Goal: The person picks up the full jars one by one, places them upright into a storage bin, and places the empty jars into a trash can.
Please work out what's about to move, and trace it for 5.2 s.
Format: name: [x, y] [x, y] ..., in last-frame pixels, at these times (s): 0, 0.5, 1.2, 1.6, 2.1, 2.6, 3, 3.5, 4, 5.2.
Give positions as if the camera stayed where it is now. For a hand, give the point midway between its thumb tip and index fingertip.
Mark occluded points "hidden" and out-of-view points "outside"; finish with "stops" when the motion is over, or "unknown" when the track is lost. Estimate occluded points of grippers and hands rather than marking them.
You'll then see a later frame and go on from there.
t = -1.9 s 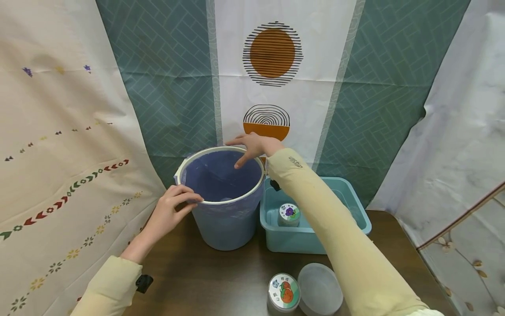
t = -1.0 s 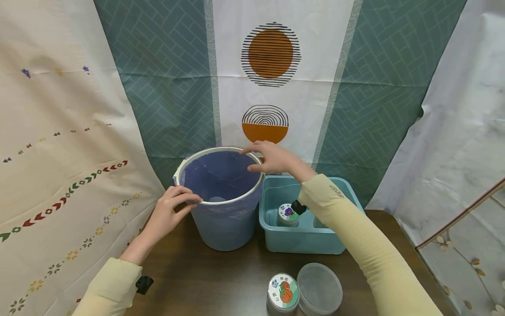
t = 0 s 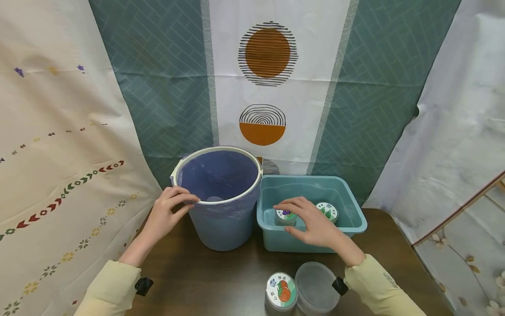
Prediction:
wide clear plastic container: [317, 288] [317, 288] [317, 288] [317, 288] [316, 288] [315, 288] [315, 288] [315, 288] [317, 284] [309, 224]
right hand: [278, 218] [283, 247] [294, 267] [296, 286] [301, 292] [301, 291] [301, 292] [301, 290] [307, 286] [297, 222]

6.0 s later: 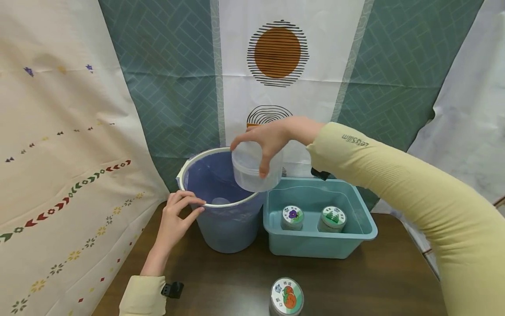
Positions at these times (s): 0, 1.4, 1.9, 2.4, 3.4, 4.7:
wide clear plastic container: [256, 166] [219, 162] [223, 189] hidden hidden hidden
right hand: [243, 163] [203, 157] [203, 153] unknown

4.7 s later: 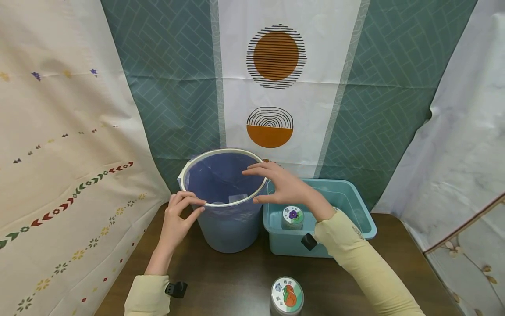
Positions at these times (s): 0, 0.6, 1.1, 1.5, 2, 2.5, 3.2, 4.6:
clear jar with orange fruit label on lid: [286, 298] [286, 298] [286, 298] [286, 298] [286, 298] [286, 298] [287, 301] [283, 264]
right hand: [245, 188] [261, 225] [270, 254] [273, 272] [275, 284] [274, 292] [279, 310] [276, 272]

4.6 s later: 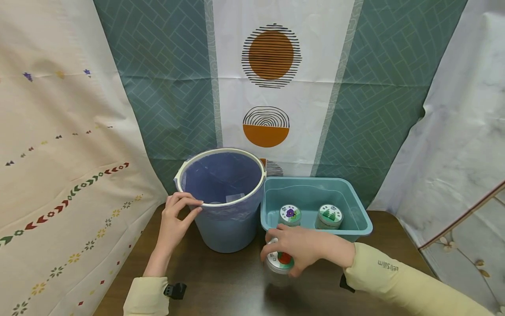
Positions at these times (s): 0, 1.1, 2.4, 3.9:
clear jar with orange fruit label on lid: [280, 262] [258, 207] [240, 172] hidden
right hand: [274, 270] [250, 208] [228, 172] [231, 170]

